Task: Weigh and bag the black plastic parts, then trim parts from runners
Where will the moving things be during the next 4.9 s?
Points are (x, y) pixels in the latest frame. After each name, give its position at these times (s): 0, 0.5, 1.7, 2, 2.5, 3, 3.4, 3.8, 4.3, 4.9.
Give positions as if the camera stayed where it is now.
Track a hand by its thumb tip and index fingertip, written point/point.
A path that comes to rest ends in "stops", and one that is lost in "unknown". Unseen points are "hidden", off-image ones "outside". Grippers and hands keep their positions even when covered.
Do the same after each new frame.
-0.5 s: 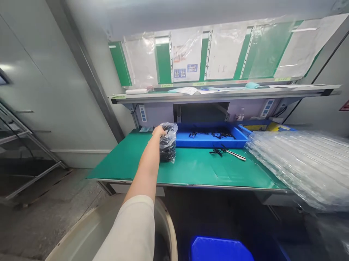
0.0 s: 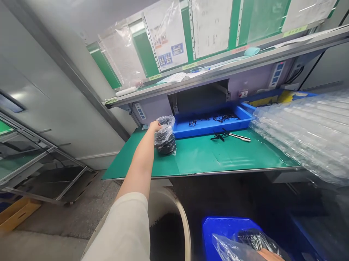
knotted clear bag of black parts: hidden (246, 245) (252, 242) (266, 220) (211, 137) (199, 138) stops

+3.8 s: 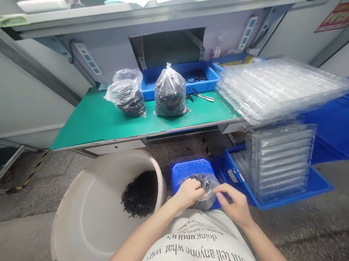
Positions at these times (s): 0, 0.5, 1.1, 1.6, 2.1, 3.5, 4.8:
open clear bag of black parts: (202, 191) (207, 193) (203, 196) (198, 199) (203, 199) (205, 196) (207, 198)
left hand: (203, 191)/(199, 193) (205, 207)/(195, 199) (194, 180)/(191, 185) (192, 181)/(191, 185) (197, 185)/(194, 185) (198, 207)/(199, 209) (204, 213)/(203, 212)
right hand: (215, 190)/(212, 190) (218, 211)/(217, 215) (199, 198)/(193, 186) (205, 203)/(202, 201) (208, 204)/(202, 199) (203, 216)/(206, 206) (208, 216)/(197, 200)

